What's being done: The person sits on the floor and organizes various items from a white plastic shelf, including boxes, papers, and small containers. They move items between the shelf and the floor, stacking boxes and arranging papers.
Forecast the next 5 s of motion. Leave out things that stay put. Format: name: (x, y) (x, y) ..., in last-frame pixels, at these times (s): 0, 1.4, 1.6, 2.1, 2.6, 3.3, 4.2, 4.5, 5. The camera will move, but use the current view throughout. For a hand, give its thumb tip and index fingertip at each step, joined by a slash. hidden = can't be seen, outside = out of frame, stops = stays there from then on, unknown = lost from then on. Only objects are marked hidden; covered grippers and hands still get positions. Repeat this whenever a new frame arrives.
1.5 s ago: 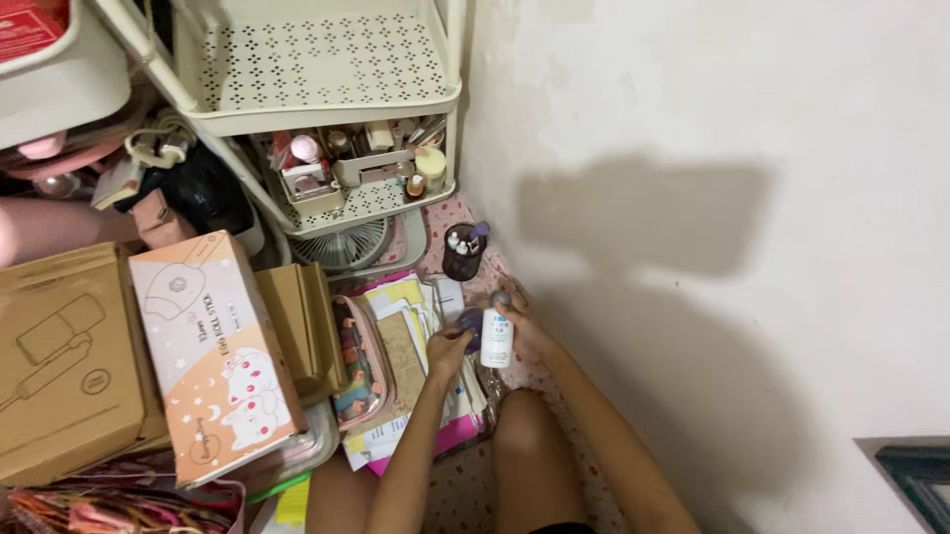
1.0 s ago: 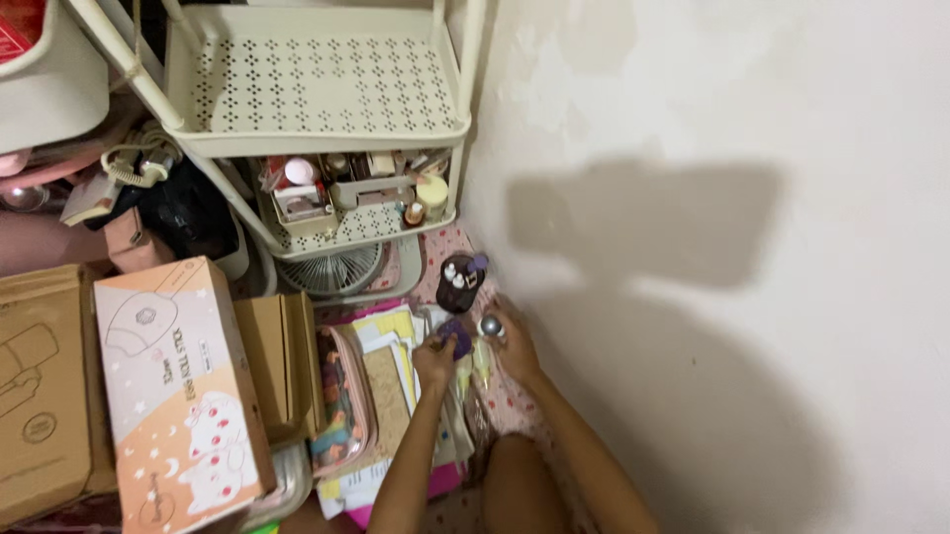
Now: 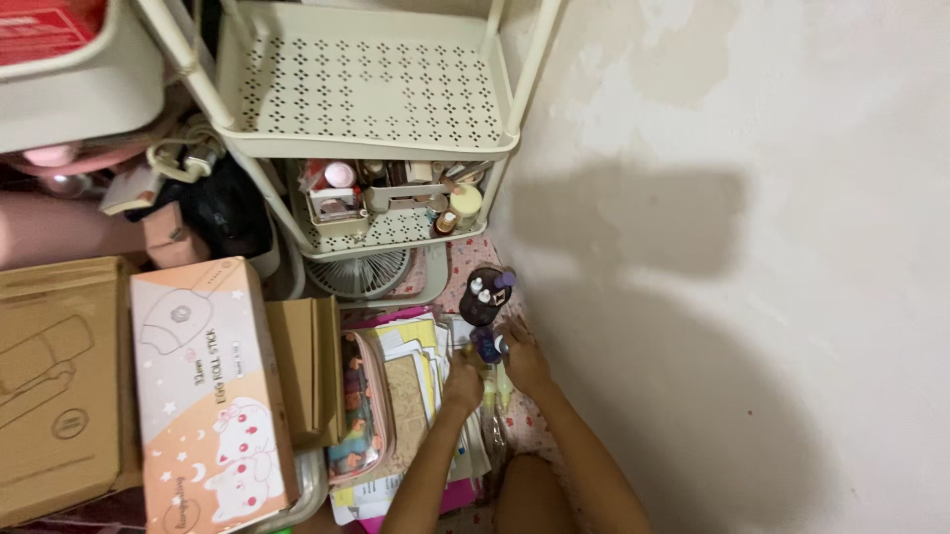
amber dropper bottle: (445, 223) (445, 223) (445, 223) (445, 223) (447, 224) (446, 224) (532, 367) (533, 352) (521, 354)
small teal bottle with silver cap: (436, 209) (436, 209) (436, 209) (436, 209) (424, 215) (406, 224) (514, 378) (505, 372) (493, 356)
left hand: (474, 379)/(475, 356) (442, 322)/(417, 267) (440, 295)/(420, 246) (419, 256)/(430, 212) (430, 242)/(445, 208) (416, 236)/(402, 220) (521, 387)/(508, 368) (510, 375)/(500, 355) (504, 359)/(490, 347)
right hand: (511, 352)/(503, 325) (445, 304)/(448, 262) (446, 279)/(455, 236) (440, 251)/(446, 210) (438, 239)/(445, 212) (443, 228)/(453, 216) (526, 358)/(522, 336) (538, 369)/(527, 345) (525, 363)/(516, 337)

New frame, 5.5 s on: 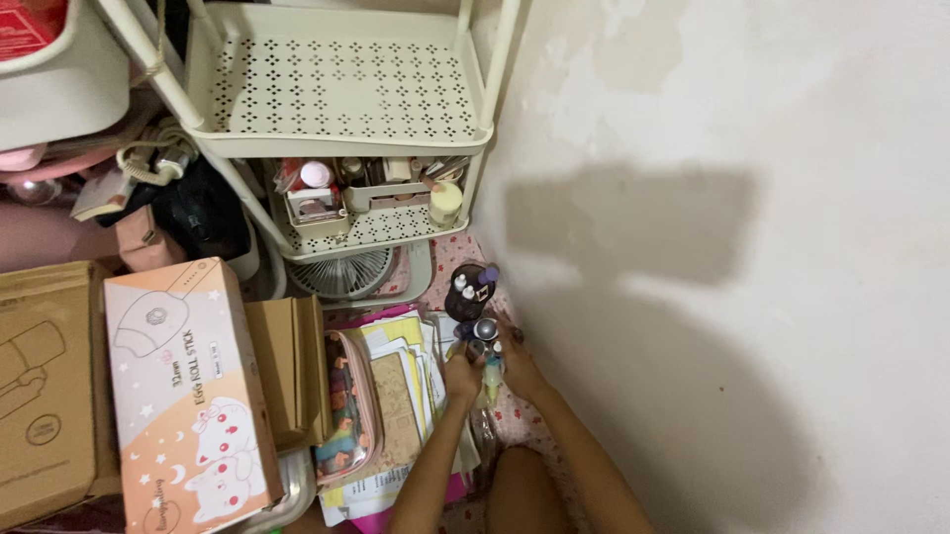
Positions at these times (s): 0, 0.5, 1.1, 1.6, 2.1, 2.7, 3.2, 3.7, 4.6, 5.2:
jar with pale yellow lid: (445, 202) (445, 202) (445, 202) (445, 202) (450, 199) (449, 197) (448, 211) (464, 253) (519, 311) (498, 311)
left hand: (484, 357)/(472, 345) (479, 369)/(466, 344) (476, 345)/(450, 324) (423, 224)/(414, 222) (436, 202)/(426, 210) (444, 200)/(432, 200) (443, 205)/(435, 204) (458, 250)/(457, 242) (510, 309)/(515, 295) (491, 319)/(484, 310)
right hand: (508, 358)/(497, 323) (507, 359)/(506, 311) (497, 327)/(492, 298) (450, 235)/(459, 226) (458, 209)/(457, 215) (457, 209)/(447, 215) (446, 213)/(448, 209) (473, 252)/(463, 250) (520, 310)/(519, 290) (502, 317)/(502, 314)

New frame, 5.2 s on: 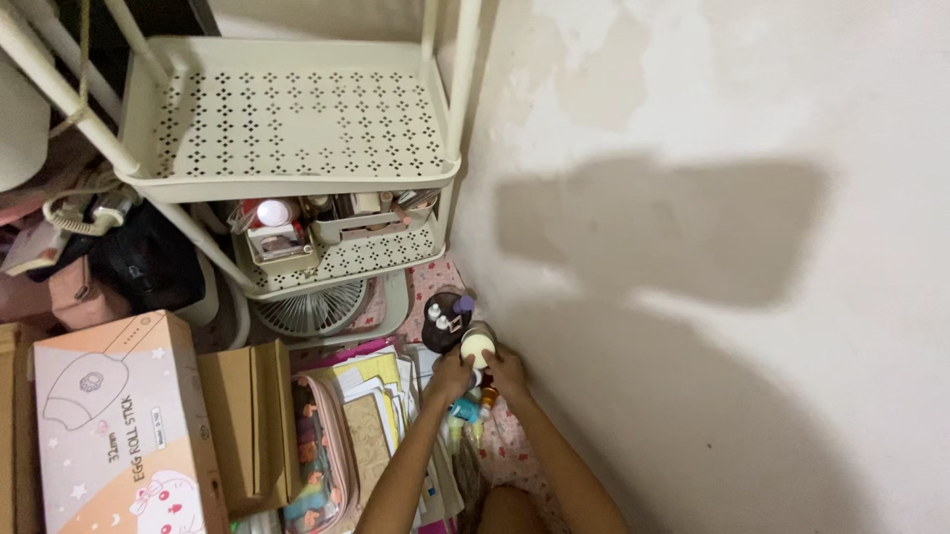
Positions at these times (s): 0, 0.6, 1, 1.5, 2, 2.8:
left hand: (473, 354)/(466, 343) (446, 371)/(450, 355) (412, 380)/(421, 364) (348, 309)/(331, 291) (310, 270)/(289, 250) (303, 257)/(290, 249)
right hand: (485, 351)/(485, 346) (488, 363)/(503, 333) (418, 374)/(413, 368) (376, 304)/(376, 296) (354, 250)/(363, 246) (344, 245)/(344, 245)

